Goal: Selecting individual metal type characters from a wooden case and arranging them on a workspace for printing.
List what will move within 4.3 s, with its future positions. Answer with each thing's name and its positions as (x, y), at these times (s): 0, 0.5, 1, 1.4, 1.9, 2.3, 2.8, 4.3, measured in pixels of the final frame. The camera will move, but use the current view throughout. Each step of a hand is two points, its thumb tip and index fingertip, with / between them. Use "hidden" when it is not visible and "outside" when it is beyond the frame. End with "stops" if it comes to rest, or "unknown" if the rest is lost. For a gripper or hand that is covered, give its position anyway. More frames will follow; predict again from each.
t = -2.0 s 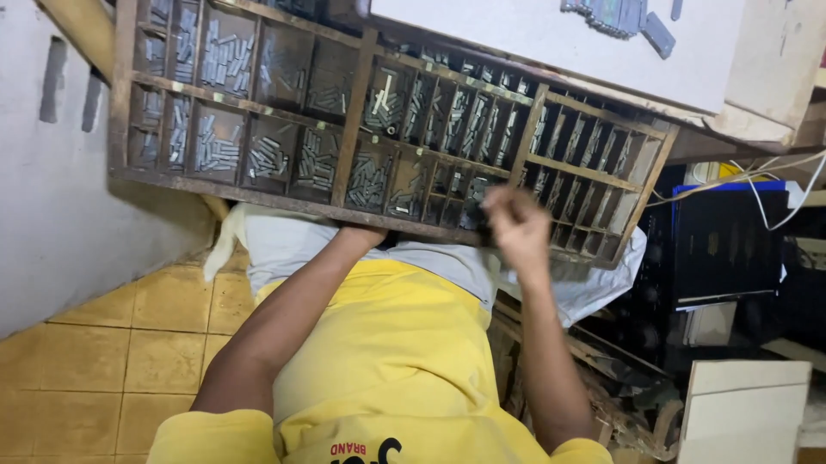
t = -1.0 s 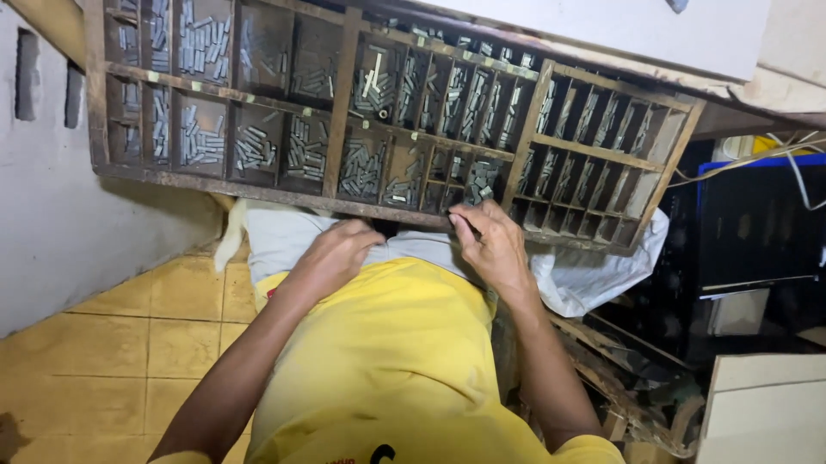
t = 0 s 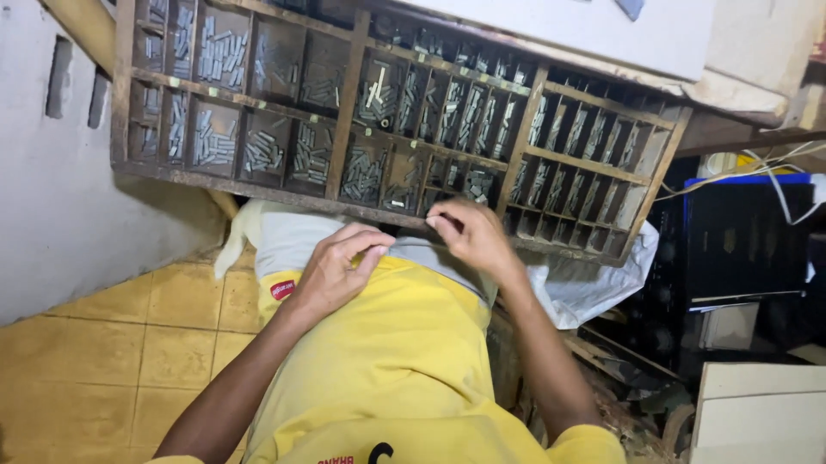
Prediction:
wooden type case: (391, 129) (391, 129) (391, 129) (391, 129) (391, 129) (391, 129) (370, 134) (385, 130)
small metal type piece: (429, 219) (438, 240) (437, 240) (441, 241) (438, 240) hidden hidden (429, 237)
left hand: (381, 249)/(398, 241) (417, 257)/(441, 240) (411, 260)/(437, 239) (415, 264)/(441, 244) (416, 261)/(439, 246) (410, 260)/(428, 242) (414, 226)/(421, 211) (420, 237)/(431, 228)
right hand: (431, 226)/(427, 218) (432, 249)/(444, 242) (432, 248)/(441, 243) (438, 247)/(447, 243) (437, 246)/(442, 239) (510, 202)/(504, 202) (641, 122)/(643, 113) (433, 242)/(431, 232)

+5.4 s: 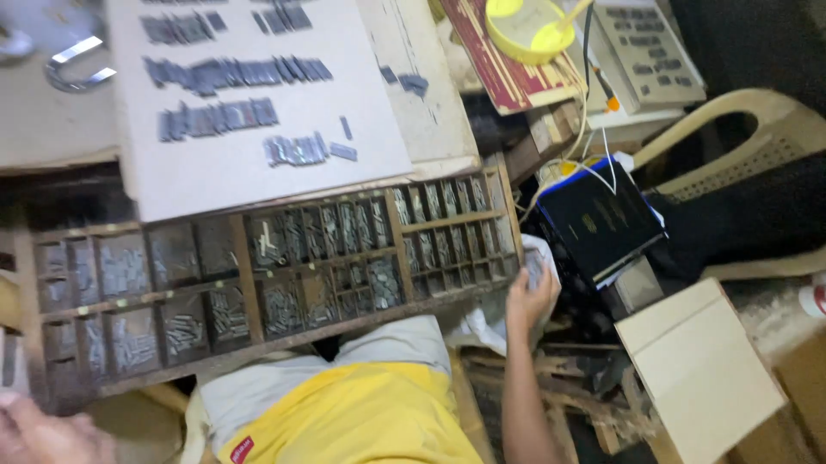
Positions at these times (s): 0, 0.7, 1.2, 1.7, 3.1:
wooden type case: (277, 271) (283, 267) (301, 264) stops
yellow gooseneck desk lamp: (529, 26) (529, 26) (529, 26) (542, 39) (533, 71)
right hand: (524, 265)/(539, 260) (522, 258)/(552, 247) (616, 27)/(642, 16) (605, 8)/(596, 12) (600, 29)/(591, 31)

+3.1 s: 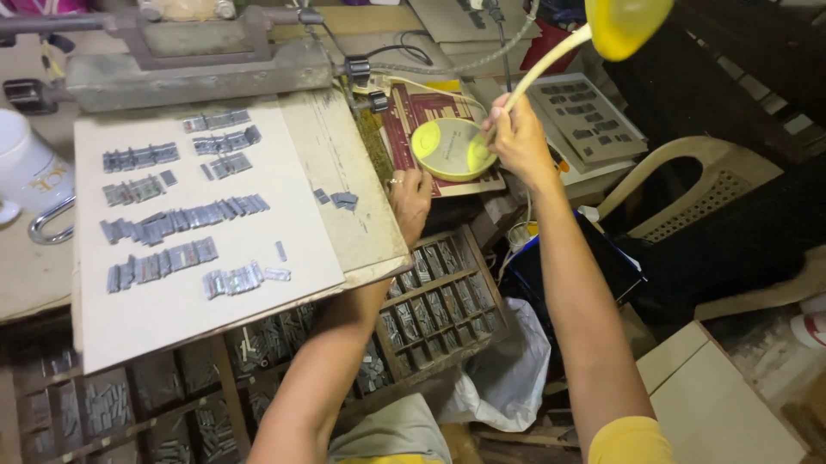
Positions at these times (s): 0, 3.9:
red and cream patterned book: (436, 144) (417, 161)
left hand: (429, 182)/(428, 177) (442, 223)/(429, 181)

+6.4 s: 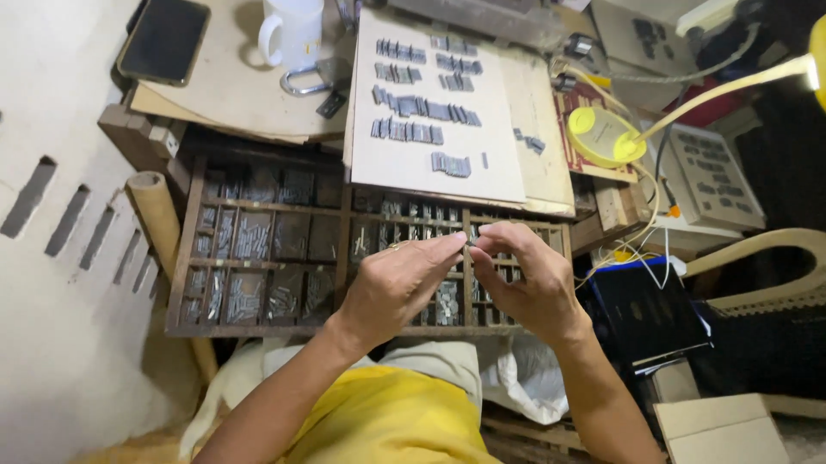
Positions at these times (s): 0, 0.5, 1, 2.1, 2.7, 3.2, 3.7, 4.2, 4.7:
wooden type case: (370, 255) (370, 255) (370, 255) (370, 255) (370, 255) (370, 255) (370, 255) (370, 255) (391, 260)
small flat stack of metal type: (469, 241) (445, 285) (440, 296) hidden (461, 326) (458, 332) (450, 338) hidden hidden
left hand: (452, 259)/(470, 241) (435, 279)/(440, 273) (433, 287)/(434, 281) (443, 326)/(448, 304) (463, 314)/(471, 308) (455, 318)/(465, 311) (453, 323)/(461, 321) (424, 325)/(425, 307) (202, 296)/(178, 282)
right hand: (473, 254)/(479, 228) (452, 293)/(457, 277) (443, 296)/(450, 277) (530, 293)/(532, 287) (473, 321)/(474, 308) (468, 328)/(465, 318) (455, 331)/(455, 323) (487, 304)/(486, 302) (568, 259)/(570, 258)

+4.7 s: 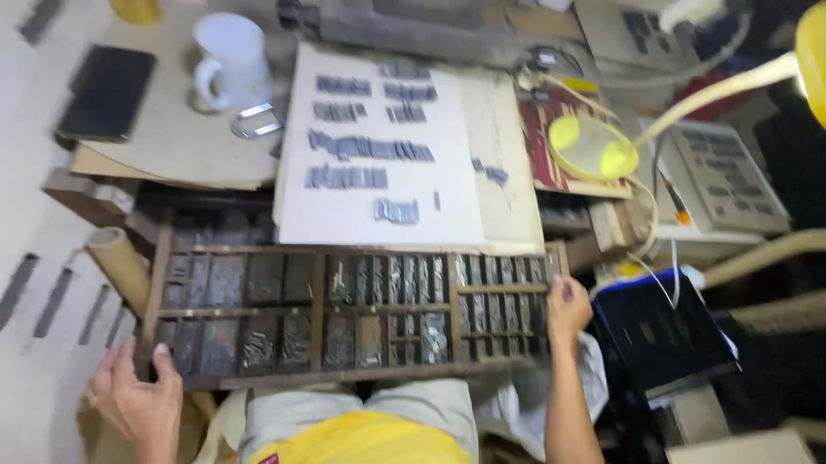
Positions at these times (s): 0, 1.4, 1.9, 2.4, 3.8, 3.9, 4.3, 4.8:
wooden type case: (351, 303) (349, 310) (348, 299) (347, 300) (330, 307) stops
thin metal type piece: (436, 200) hidden hidden hidden (373, 395) (373, 395) hidden hidden
left hand: (158, 352)/(133, 340) (154, 339)/(152, 331) (153, 338)/(151, 325) (144, 351)/(138, 339) (374, 397)/(382, 389) (374, 397)/(382, 389) (368, 396)/(376, 376) (318, 390)/(321, 374)
right hand: (560, 279)/(563, 278) (433, 235)/(446, 185) unknown

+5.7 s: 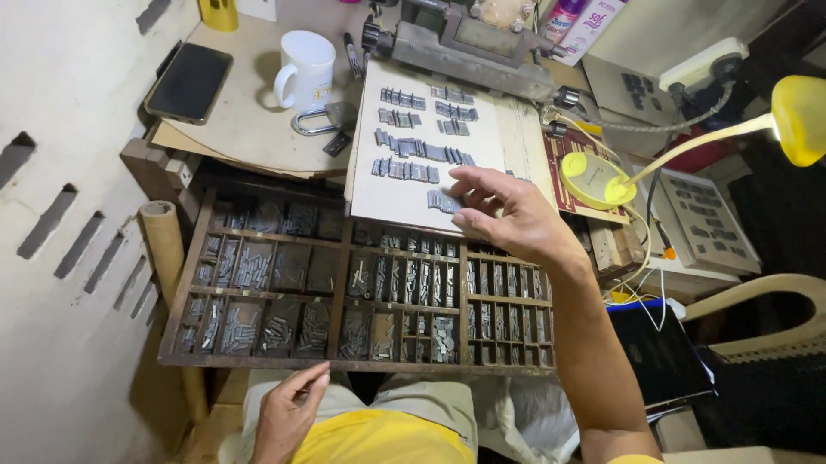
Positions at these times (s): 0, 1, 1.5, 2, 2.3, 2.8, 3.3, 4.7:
short row of metal type: (450, 204) (488, 198) hidden hidden hidden (416, 365) (415, 368) (406, 351)
left hand: (325, 380)/(329, 363) (347, 374)/(352, 361) (354, 368)/(358, 354) (408, 321)/(404, 293) (403, 362)/(410, 339) (416, 367)/(425, 354) (415, 364)/(424, 353) (410, 355)/(411, 345)
right hand: (459, 217)/(446, 173) (473, 210)/(464, 183) unknown

